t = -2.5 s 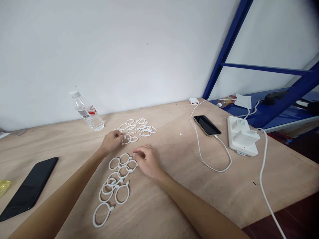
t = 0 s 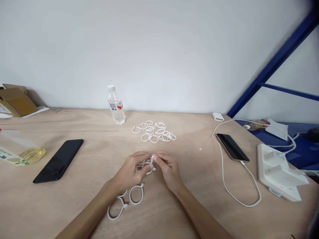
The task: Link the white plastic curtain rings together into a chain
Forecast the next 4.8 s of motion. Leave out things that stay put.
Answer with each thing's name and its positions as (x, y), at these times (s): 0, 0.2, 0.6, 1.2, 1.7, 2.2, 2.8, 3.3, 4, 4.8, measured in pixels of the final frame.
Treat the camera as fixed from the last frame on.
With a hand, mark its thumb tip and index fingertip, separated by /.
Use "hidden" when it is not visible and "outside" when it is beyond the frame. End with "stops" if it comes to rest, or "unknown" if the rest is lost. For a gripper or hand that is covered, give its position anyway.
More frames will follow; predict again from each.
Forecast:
white plastic curtain ring: (149, 161) (147, 166) (139, 174) (139, 174) (139, 174) (139, 174) (139, 174) (139, 174) hidden hidden
white plastic curtain ring: (145, 137) (145, 137) (143, 140) (145, 158) (145, 162) (144, 163) (142, 155) hidden hidden hidden
white plastic curtain ring: (154, 139) (154, 139) (153, 143) (148, 146) (148, 146) (148, 146) (148, 146) (152, 154) (154, 150) (153, 155)
left hand: (153, 165)/(155, 165) (145, 149)/(150, 148) (145, 143)/(145, 144) (147, 162)/(148, 146) (148, 162)/(153, 161) (150, 167)/(153, 158) (146, 144)/(146, 145) (154, 147)/(154, 150) (156, 152)/(157, 144) (159, 157)/(162, 155)
right hand: (155, 156)/(150, 158) (152, 157)/(148, 162) (146, 167)/(141, 168) (153, 154)/(149, 151) (152, 156)/(150, 161) (152, 157)/(148, 159) (155, 155)/(152, 151) (154, 157)/(149, 155) (160, 152)/(159, 149) (161, 150)/(158, 154)

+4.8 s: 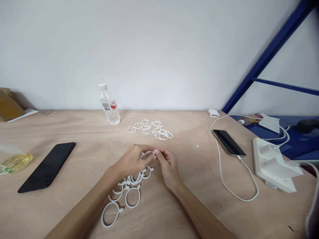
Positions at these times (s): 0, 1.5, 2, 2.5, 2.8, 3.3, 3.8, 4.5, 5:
white plastic curtain ring: (149, 155) (149, 156) (144, 163) hidden hidden hidden hidden hidden hidden
white plastic curtain ring: hidden (158, 132) (158, 132) (154, 133) (161, 142) (155, 145) (156, 155) (155, 154) hidden
left hand: (155, 156)/(158, 154) (155, 157)/(151, 156) (156, 139)/(155, 137) (156, 130)/(154, 131) (159, 139)/(157, 138) (158, 146)/(156, 140) (160, 156)/(159, 143) (160, 155)/(157, 148) (169, 143)/(166, 140)
right hand: (157, 150)/(154, 154) (156, 150)/(151, 154) (149, 158)/(144, 160) (150, 157)/(146, 155) (158, 149)/(161, 141) (156, 150)/(155, 146) (159, 148)/(156, 154) (159, 148)/(156, 156) (149, 158)/(144, 156)

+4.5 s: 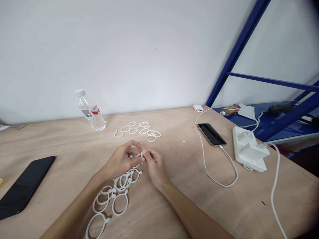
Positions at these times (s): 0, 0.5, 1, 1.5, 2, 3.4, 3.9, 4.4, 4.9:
white plastic curtain ring: (151, 138) (153, 138) (177, 153) stops
white plastic curtain ring: (151, 133) (149, 137) (147, 140) (147, 137) (146, 142) (141, 154) (135, 154) hidden hidden
white plastic curtain ring: (157, 134) (157, 134) (154, 141) (154, 139) (154, 143) (156, 146) (153, 145) (148, 152) (144, 157)
left hand: (145, 157)/(143, 150) (155, 142)/(154, 140) (147, 143)/(145, 144) (146, 141)/(151, 131) (145, 147)/(149, 139) (146, 157)/(148, 153) (136, 160)/(141, 151) (142, 158)/(148, 139) (141, 158)/(154, 147)
right hand: (145, 149)/(142, 158) (135, 161)/(130, 160) (138, 158)/(135, 155) (144, 156)/(148, 142) (148, 151)/(153, 141) (148, 147)/(145, 152) (147, 147)/(142, 150) (148, 146)/(135, 154) (147, 147)/(141, 164)

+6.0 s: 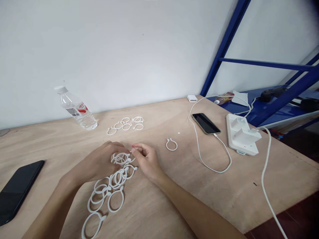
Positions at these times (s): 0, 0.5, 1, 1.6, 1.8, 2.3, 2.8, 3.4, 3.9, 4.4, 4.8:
white plastic curtain ring: (171, 145) (171, 141) (158, 130) (137, 148) (137, 150) hidden hidden hidden hidden hidden hidden
white plastic curtain ring: (139, 127) (139, 127) (139, 127) (139, 127) (139, 127) (138, 127) (127, 146) (129, 152) (128, 155) (124, 157) hidden
white plastic curtain ring: (126, 127) (126, 127) (126, 127) (126, 127) (126, 127) (126, 127) (126, 127) (126, 127) (126, 127) (125, 134) (126, 146)
left hand: (119, 163)/(130, 153) (177, 151)/(175, 148) (159, 137)/(158, 138) (140, 151)/(135, 155) (139, 154)/(131, 160) (138, 131)/(138, 128) (127, 149)/(127, 145) (135, 156)/(136, 147) (132, 148)/(133, 151) (128, 136)/(127, 138) (127, 148)/(127, 142)

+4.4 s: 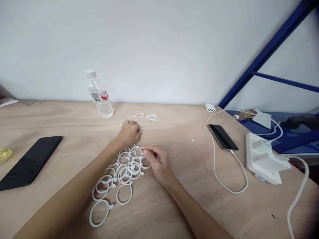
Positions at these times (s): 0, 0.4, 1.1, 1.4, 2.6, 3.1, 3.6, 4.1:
white plastic curtain ring: (138, 129) (142, 142) (146, 152) (139, 155) hidden hidden hidden hidden
white plastic curtain ring: (126, 123) (126, 123) (126, 123) (126, 123) (146, 151) (143, 152) (137, 154) hidden
white plastic curtain ring: (133, 119) (133, 119) (133, 119) (133, 119) (133, 119) (133, 119) (133, 119) (133, 129)
left hand: (141, 132)/(140, 133) (144, 144)/(144, 138) (151, 155)/(147, 150) (136, 130)/(135, 127) (151, 157)/(144, 153) (150, 155)/(147, 148) (138, 125)/(134, 119) (138, 130)/(133, 128)
right hand: (145, 150)/(141, 151) (152, 143)/(150, 140) (153, 144)/(149, 152) (147, 148)/(142, 153) (153, 142)/(150, 150) (152, 144)/(150, 151) (142, 153)/(138, 156) (146, 148)/(142, 147)

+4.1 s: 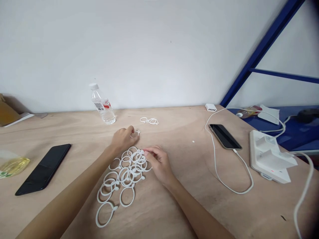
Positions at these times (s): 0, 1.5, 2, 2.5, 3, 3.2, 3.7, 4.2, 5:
white plastic curtain ring: (134, 134) (138, 157) hidden hidden hidden hidden hidden hidden hidden
white plastic curtain ring: (144, 119) (142, 128) (146, 151) (147, 153) (147, 154) (147, 153) hidden hidden hidden
white plastic curtain ring: (152, 121) (152, 121) (152, 121) (152, 121) (152, 121) (152, 121) (152, 121) (149, 133) (149, 144)
left hand: (138, 135)/(134, 133) (142, 130)/(140, 132) (145, 153)/(147, 148) (151, 154)/(149, 146) (149, 155)/(149, 155) (149, 154)/(149, 152) (150, 124)/(151, 119) (145, 133)/(146, 133) (148, 148)/(148, 137)
right hand: (146, 152)/(142, 150) (143, 155)/(141, 159) (150, 147)/(146, 147) (151, 149)/(148, 155) (152, 148)/(149, 153) (152, 147)/(149, 153) (142, 157)/(137, 156) (152, 149)/(157, 136) (149, 149)/(144, 153)

